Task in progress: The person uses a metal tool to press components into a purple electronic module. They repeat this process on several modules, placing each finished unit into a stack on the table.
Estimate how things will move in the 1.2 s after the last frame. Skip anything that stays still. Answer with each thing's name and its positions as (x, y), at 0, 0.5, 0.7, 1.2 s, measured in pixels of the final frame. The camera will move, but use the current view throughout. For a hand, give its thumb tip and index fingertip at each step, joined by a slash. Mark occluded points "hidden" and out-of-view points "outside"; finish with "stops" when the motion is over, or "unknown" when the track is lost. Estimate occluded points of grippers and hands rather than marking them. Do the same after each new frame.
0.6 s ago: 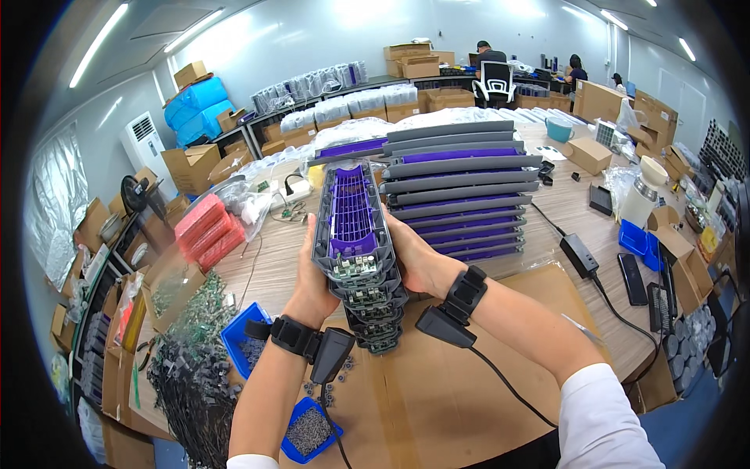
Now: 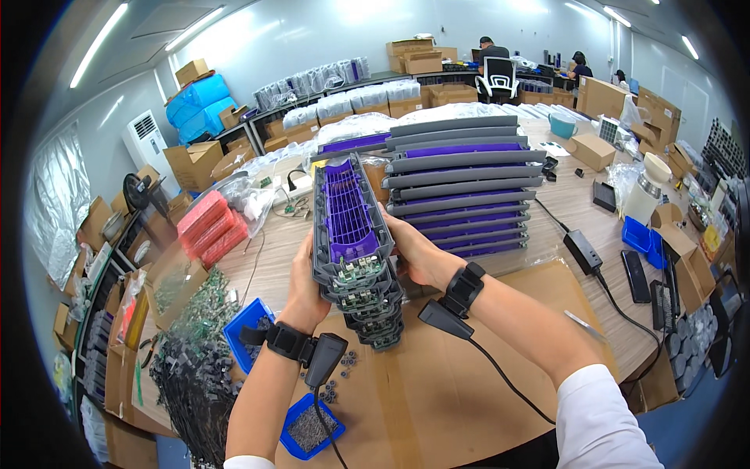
left hand: (313, 230)/(339, 225) (315, 233)/(345, 230) (313, 227)/(350, 227) (343, 255)/(362, 255)
right hand: (375, 203)/(362, 224) (379, 225)/(351, 255) (382, 229)/(352, 258) (376, 230)/(347, 255)

